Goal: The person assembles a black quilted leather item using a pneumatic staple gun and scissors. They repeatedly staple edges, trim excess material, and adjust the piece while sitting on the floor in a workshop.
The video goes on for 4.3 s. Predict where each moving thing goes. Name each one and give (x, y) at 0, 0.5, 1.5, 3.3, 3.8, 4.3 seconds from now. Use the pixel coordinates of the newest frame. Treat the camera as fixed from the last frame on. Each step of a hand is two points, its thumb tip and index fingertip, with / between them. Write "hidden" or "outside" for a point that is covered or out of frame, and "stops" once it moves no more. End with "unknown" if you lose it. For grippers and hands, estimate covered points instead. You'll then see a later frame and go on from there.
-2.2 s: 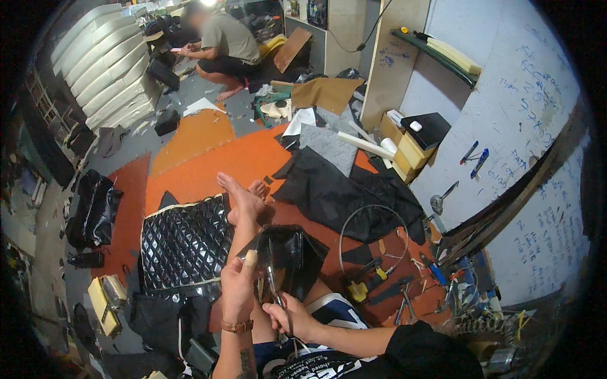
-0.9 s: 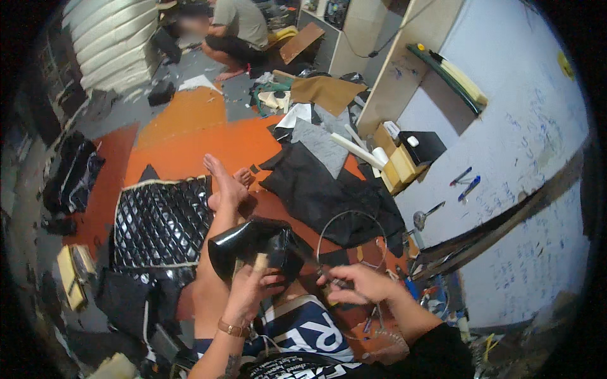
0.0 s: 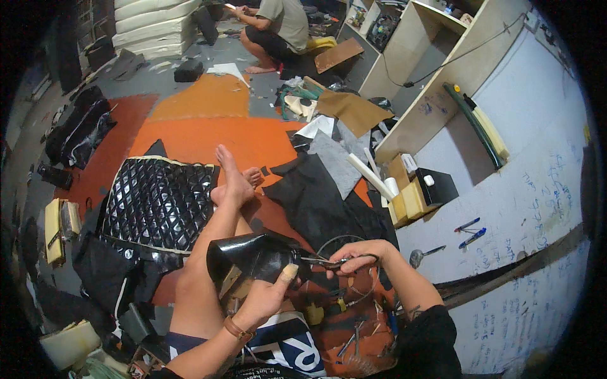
black leather-covered wooden armrest: (254, 262) (257, 261) (268, 264) (265, 272) (266, 268) (261, 267)
large metal scissors: (324, 262) (321, 262) (308, 257) (299, 263) stops
left hand: (295, 267)/(297, 267) (299, 273)/(297, 275) (251, 241)/(245, 236) (252, 228)/(252, 227) (252, 240)/(255, 237) (267, 253)/(263, 255)
right hand: (342, 274)/(331, 278) (332, 269)/(316, 275) (317, 280)/(316, 277) (315, 285)/(297, 281) (315, 279)/(295, 279) (310, 271)/(292, 276)

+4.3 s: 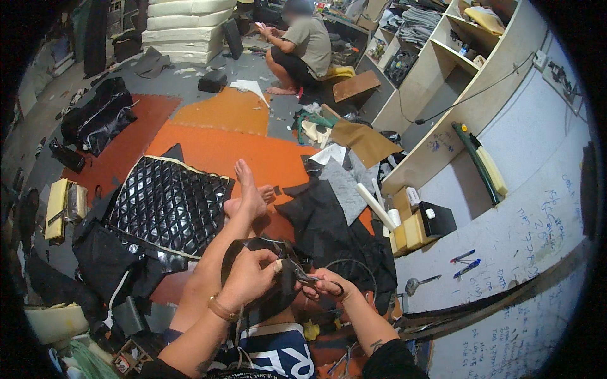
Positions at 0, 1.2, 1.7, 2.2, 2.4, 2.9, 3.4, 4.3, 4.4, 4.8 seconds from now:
black leather-covered wooden armrest: (266, 280) (258, 277) (264, 280) (232, 260) (223, 228) (193, 243) (197, 268) (250, 336) (250, 335) (246, 333)
large metal scissors: (305, 276) (350, 269) (346, 279) (346, 279) (346, 279) (346, 279) hidden hidden hidden hidden
yellow pneumatic staple gun: (321, 329) (321, 329) (321, 329) (319, 338) (317, 348) hidden hidden hidden hidden hidden
left hand: (280, 264)/(275, 266) (156, 226)/(147, 216) (297, 265)/(295, 243) (263, 249)/(264, 224) (229, 218)/(225, 188) (184, 215)/(176, 188) (198, 282)/(188, 242) outside/(318, 374) outside/(313, 376) outside/(291, 374)
right hand: (317, 285)/(298, 289) (337, 280)/(339, 281) (320, 332)/(320, 325) (306, 339)/(309, 333) (304, 339)/(309, 345) (316, 349)/(321, 348) (339, 327)/(346, 330) (371, 304)/(372, 305) (324, 310)/(326, 312) (293, 310)/(294, 313)

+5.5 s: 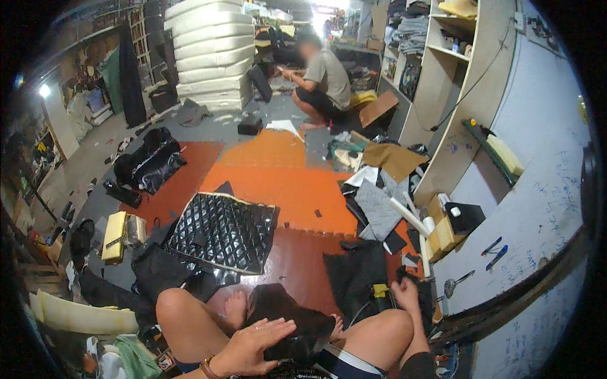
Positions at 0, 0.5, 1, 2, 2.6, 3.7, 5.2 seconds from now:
black leather-covered wooden armrest: (286, 324) (280, 323) (283, 316) (281, 279) (279, 280) (253, 281) (266, 284)
left hand: (284, 360)/(295, 325) (294, 374)/(312, 343) (279, 303)/(278, 302) (276, 279)/(272, 270) (265, 277)/(263, 266) (184, 243)/(188, 240) (251, 270)/(254, 266)
right hand: (387, 282)/(394, 272) (289, 307)/(293, 311) (285, 299)/(282, 303) (285, 281)/(314, 246) (274, 298)/(284, 276) (278, 322)/(276, 306) (279, 334)/(291, 333)

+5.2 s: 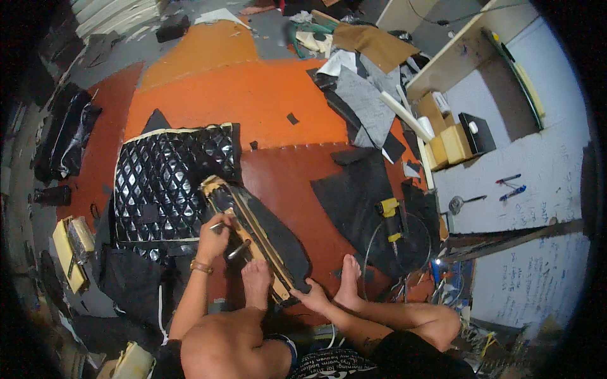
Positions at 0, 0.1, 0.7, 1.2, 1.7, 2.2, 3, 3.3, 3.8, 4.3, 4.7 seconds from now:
black leather-covered wooden armrest: (252, 237) (247, 237) (239, 232) (235, 222) (234, 219) (228, 221) (243, 234) (243, 231) (238, 226) (237, 229) (245, 231)
yellow pneumatic staple gun: (392, 218) (392, 218) (392, 218) (392, 218) (392, 218) (392, 218) (390, 212) (351, 208) (278, 217) (312, 202) (319, 210)
left hand: (228, 229)/(230, 222) (224, 230)/(224, 225) (249, 228)/(241, 245) (254, 233)/(238, 244) (258, 226)/(251, 234) (242, 242)/(223, 253) (250, 237)/(241, 244) (252, 234)/(245, 246) (255, 234)/(247, 245) (250, 235)/(248, 258) (254, 238)/(257, 254)
right hand: (289, 292)/(299, 281) (289, 290)/(296, 280) (261, 259)/(265, 259) (260, 254)/(263, 252) (256, 260)/(259, 260) (251, 265)/(253, 265) (385, 221)/(395, 208) (355, 218)/(339, 205) (285, 225)/(278, 215) (309, 231)/(310, 205) (296, 293)/(300, 290)

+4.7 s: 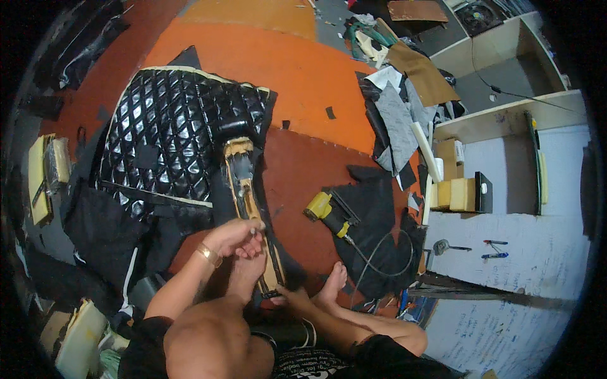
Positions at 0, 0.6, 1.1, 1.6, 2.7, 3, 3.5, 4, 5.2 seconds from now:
black leather-covered wooden armrest: (251, 210) (247, 171) (241, 167) (244, 171) (247, 165) (247, 166) (224, 165) (225, 168) (225, 179)
yellow pneumatic staple gun: (330, 212) (330, 212) (330, 212) (327, 209) (304, 224) (304, 224) (287, 187) (274, 177) (333, 211)
left hand: (261, 221)/(258, 239) (248, 190)/(263, 213) (273, 222)/(256, 236) (265, 226)/(252, 239) (275, 203)/(258, 216) (269, 186)/(256, 199) (246, 190)/(238, 203) (245, 192)/(240, 202) (245, 195)/(241, 211)
right hand: (278, 286)/(279, 283) (283, 226)/(291, 224) (272, 246)/(276, 249) (317, 229)/(327, 208) (306, 229)/(301, 218) (305, 230)/(301, 219) (290, 194)/(285, 186) (286, 183)/(278, 172) (326, 231)/(333, 203)

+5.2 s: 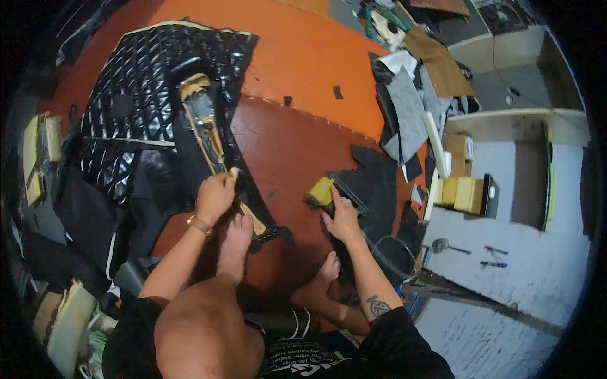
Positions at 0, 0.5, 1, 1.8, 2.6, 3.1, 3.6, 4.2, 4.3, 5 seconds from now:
yellow pneumatic staple gun: (332, 196) (332, 201) (332, 201) (332, 201) (332, 201) (332, 201) (331, 197) (316, 231) (310, 235) (302, 230)
left hand: (238, 174)/(233, 191) (287, 253)/(270, 223) (271, 227)/(272, 221) (268, 234)/(263, 233) (281, 222)/(266, 248) (274, 236)/(248, 239) (255, 238)/(240, 220) (257, 238)/(245, 215) stops
right hand: (323, 217)/(333, 187) (302, 231)/(323, 194) (299, 230)/(320, 194) (283, 237)/(297, 211) (270, 238)/(271, 228) (273, 234)/(272, 228) (321, 213)/(335, 191) (320, 239)/(305, 224) (318, 238)/(302, 230) (309, 229)/(302, 223)

